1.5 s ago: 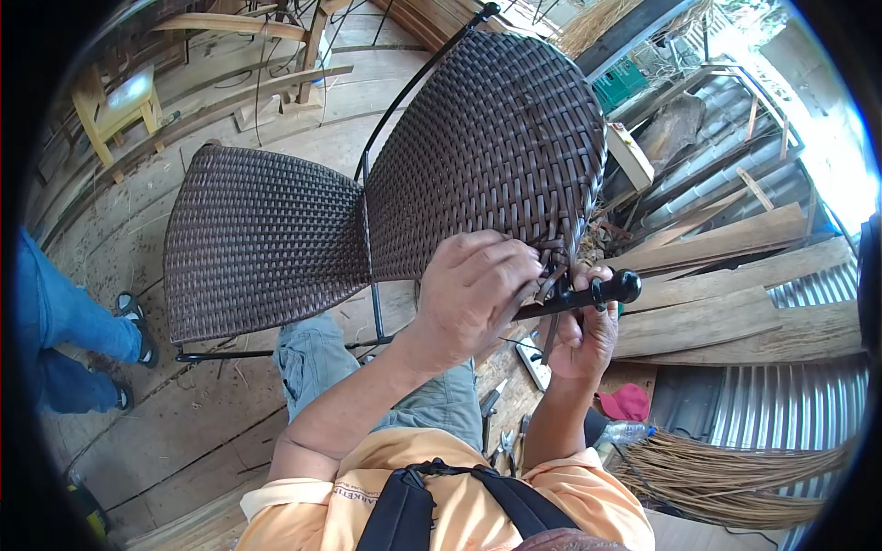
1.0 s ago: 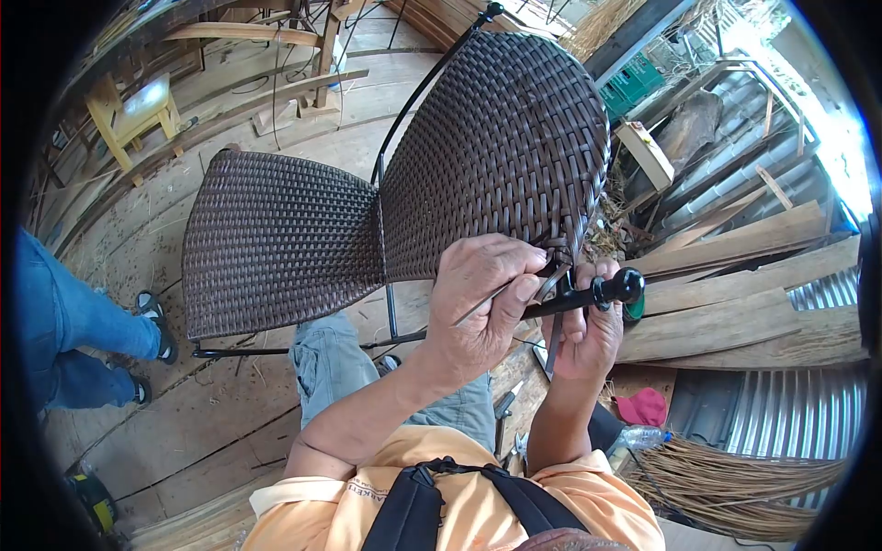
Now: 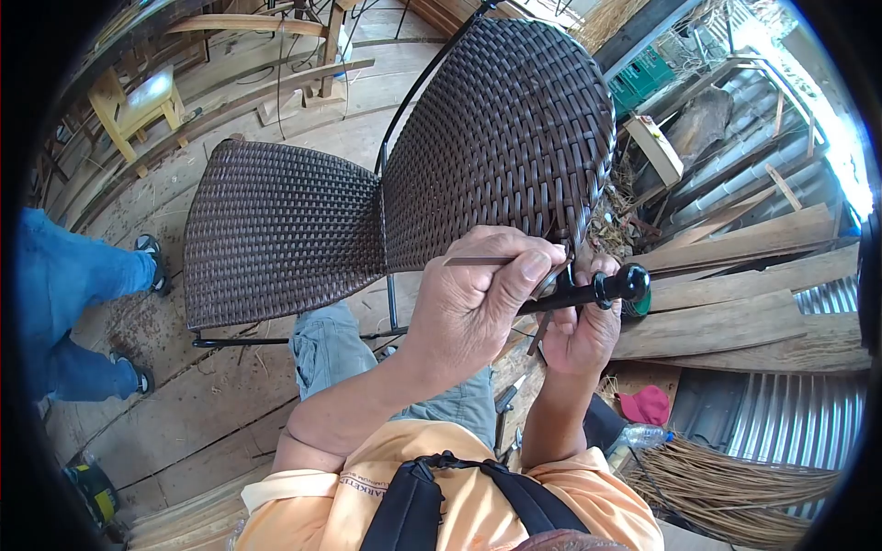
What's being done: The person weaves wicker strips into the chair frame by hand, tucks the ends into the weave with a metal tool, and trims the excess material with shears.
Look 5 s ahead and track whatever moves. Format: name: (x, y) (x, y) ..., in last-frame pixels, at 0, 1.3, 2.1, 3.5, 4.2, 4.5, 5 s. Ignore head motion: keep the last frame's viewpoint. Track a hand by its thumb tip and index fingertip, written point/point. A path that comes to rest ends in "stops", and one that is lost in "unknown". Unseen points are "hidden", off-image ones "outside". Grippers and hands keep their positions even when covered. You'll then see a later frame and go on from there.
brown wicker chair with black metal frame: (441, 186) (487, 286) (498, 231) (472, 112) (515, 94) (479, 118) (443, 178)
metal shears with black loop handle: (511, 450) (511, 450) (524, 457) (647, 391) (696, 344) (705, 341) (701, 369)
left hand: (538, 263)/(551, 262) (546, 215)/(547, 146) (495, 214)/(480, 153) (557, 267)/(570, 218) (554, 248)/(594, 231) (555, 258)/(604, 198) (506, 272)/(504, 255)
right hand: (600, 285)/(592, 277) (632, 337)/(626, 328) (524, 448)/(532, 448) (648, 345)/(595, 362) (640, 371)/(571, 377) (641, 367)/(598, 361) (657, 336)/(648, 327)

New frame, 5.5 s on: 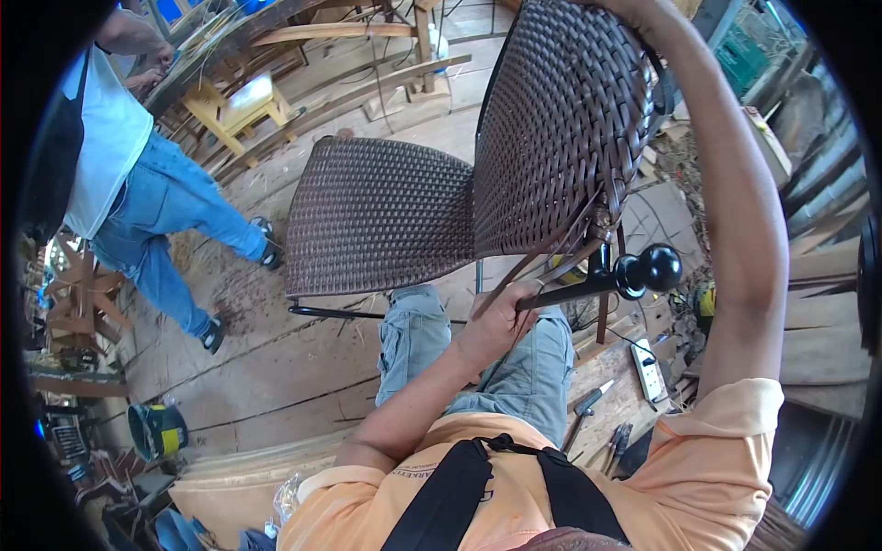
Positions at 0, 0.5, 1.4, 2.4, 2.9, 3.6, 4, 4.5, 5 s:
brown wicker chair with black metal frame: (510, 179) (555, 190) (447, 353) (467, 355) (426, 427) (433, 444) stops
metal shears with black loop handle: (664, 85) (662, 218) (597, 424) (632, 415) (465, 527) (446, 513) stops
left hand: (538, 304)/(532, 294) (603, 301)/(589, 292) (355, 353)/(357, 347) (383, 489)/(379, 478) (392, 480)/(392, 461) stops
right hand: outside/(592, 1) (681, 49)/(676, 50) (592, 409)/(607, 383) (625, 402)/(621, 397) (453, 517)/(463, 527) (435, 497)/(441, 512) (427, 495)/(438, 514) (429, 495)/(446, 514) (435, 500)/(445, 514)

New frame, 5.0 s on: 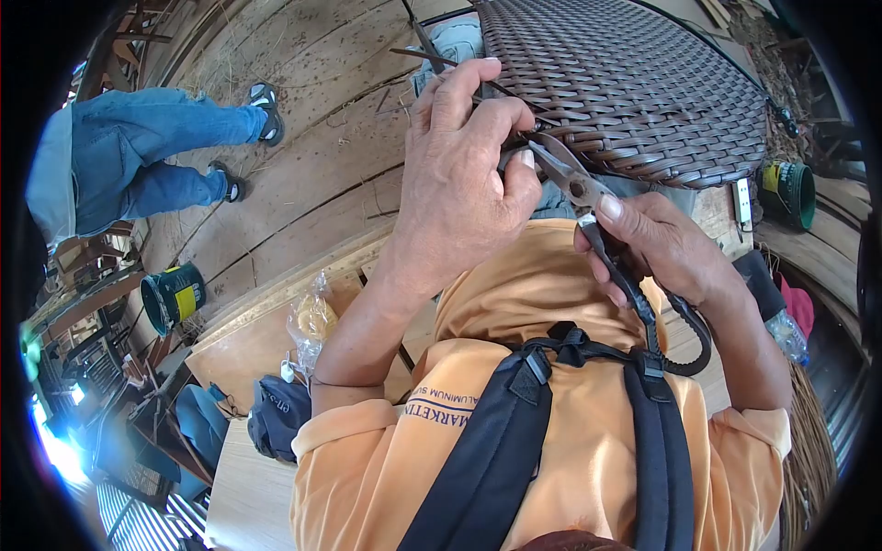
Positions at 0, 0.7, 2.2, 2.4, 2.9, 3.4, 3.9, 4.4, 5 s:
brown wicker chair with black metal frame: (606, 72) (611, 75) (619, 71) (610, 64) (596, 49) (583, 34) (592, 33) (611, 24) (629, 31)
metal shears with black loop handle: (609, 245) (614, 239) (620, 233) (678, 245) (709, 277) hidden hidden hidden (676, 252)
left hand: (510, 162)/(519, 123) (505, 156)/(517, 124) (521, 159)/(520, 116) (532, 174)/(516, 108) (531, 160)/(505, 94) (466, 116)/(477, 91) (519, 192)/(505, 120) (548, 177)/(524, 102) (587, 192)/(566, 119)
right hand: (597, 195)/(589, 256) (591, 190)/(599, 257) (600, 198)/(610, 255) (675, 275)/(653, 259) (714, 249)/(705, 259) (669, 246)/(678, 246) (695, 229)/(706, 217) (647, 160)/(629, 114) (832, 150)/(835, 132)

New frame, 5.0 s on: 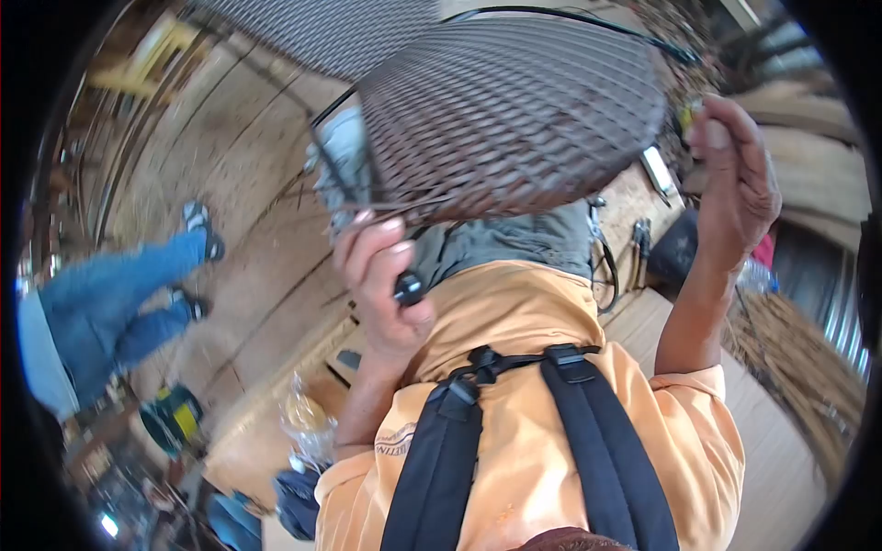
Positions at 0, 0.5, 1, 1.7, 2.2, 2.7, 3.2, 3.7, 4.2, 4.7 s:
brown wicker chair with black metal frame: (462, 96) outside outside outside outside outside outside outside hidden hidden
metal weaving tool with dark handle: hidden (595, 186) (604, 180) (341, 29) (184, 55) outside outside outside outside hidden
left hand: (432, 304)/(404, 243) (176, 1)/outside unknown
right hand: (705, 122)/(705, 99) (647, 218)/(644, 217) (591, 183)/(610, 174) (332, 18)/outside unknown

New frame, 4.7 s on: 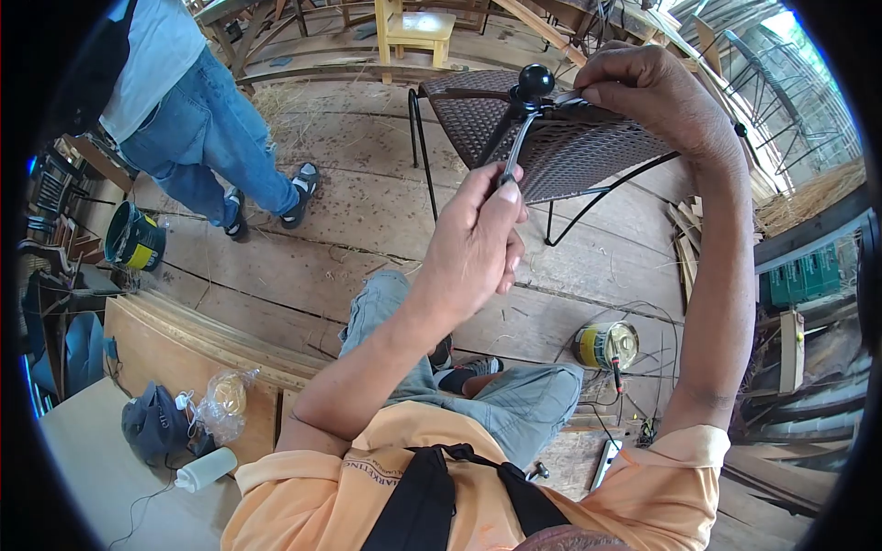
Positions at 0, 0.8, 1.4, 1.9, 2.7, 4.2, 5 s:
brown wicker chair with black metal frame: (537, 138) (549, 150) (563, 159) (575, 174) (530, 155) (500, 125) (481, 122)
metal weaving tool with dark handle: (511, 163) (523, 170) (524, 177) (528, 177) (507, 157) (512, 140) (506, 143)
left hand: (518, 189)/(526, 181) (531, 195)/(535, 189) (534, 195)/(537, 193) (538, 195)/(537, 195) (502, 184)/(504, 176) (494, 166)/(490, 160) (500, 159)/(487, 166)
right hand: (585, 90)/(574, 83) (585, 85)/(582, 76) (594, 89)/(582, 80) (602, 89)/(591, 79) (578, 146)/(568, 129) (560, 111)/(563, 106) (555, 117)/(553, 107)

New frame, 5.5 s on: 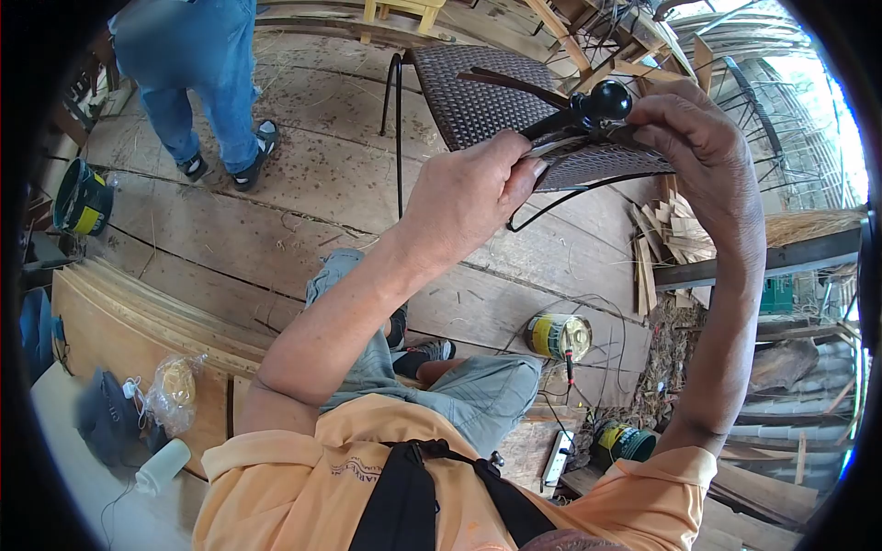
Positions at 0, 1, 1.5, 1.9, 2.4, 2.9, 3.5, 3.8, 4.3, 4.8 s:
brown wicker chair with black metal frame: (531, 117) (529, 114) (525, 111) (537, 114) (533, 110) (548, 113) (552, 111) (547, 103) (544, 102) (545, 112)
metal weaving tool with dark handle: (549, 149) (546, 141) (524, 147) (562, 169) (564, 149) (560, 137) (567, 145) (579, 144) (586, 156) (581, 152)
left hand: (532, 170)/(523, 158) (531, 158)/(520, 149) (512, 162)/(509, 172) (560, 168)/(554, 141) (576, 150)/(564, 139) (582, 142)/(576, 146) (577, 147)/(566, 161) (576, 148)/(563, 150) (570, 153)/(564, 150) (570, 163)/(566, 167)
right hand: (640, 131)/(632, 115) (628, 129)/(631, 109) (621, 124)/(624, 74) (642, 123)/(634, 105) (609, 116)/(616, 106) (624, 116)/(614, 98) (649, 101)/(626, 75) (626, 126)/(609, 100) (615, 117)/(601, 101) (607, 118)/(602, 103)

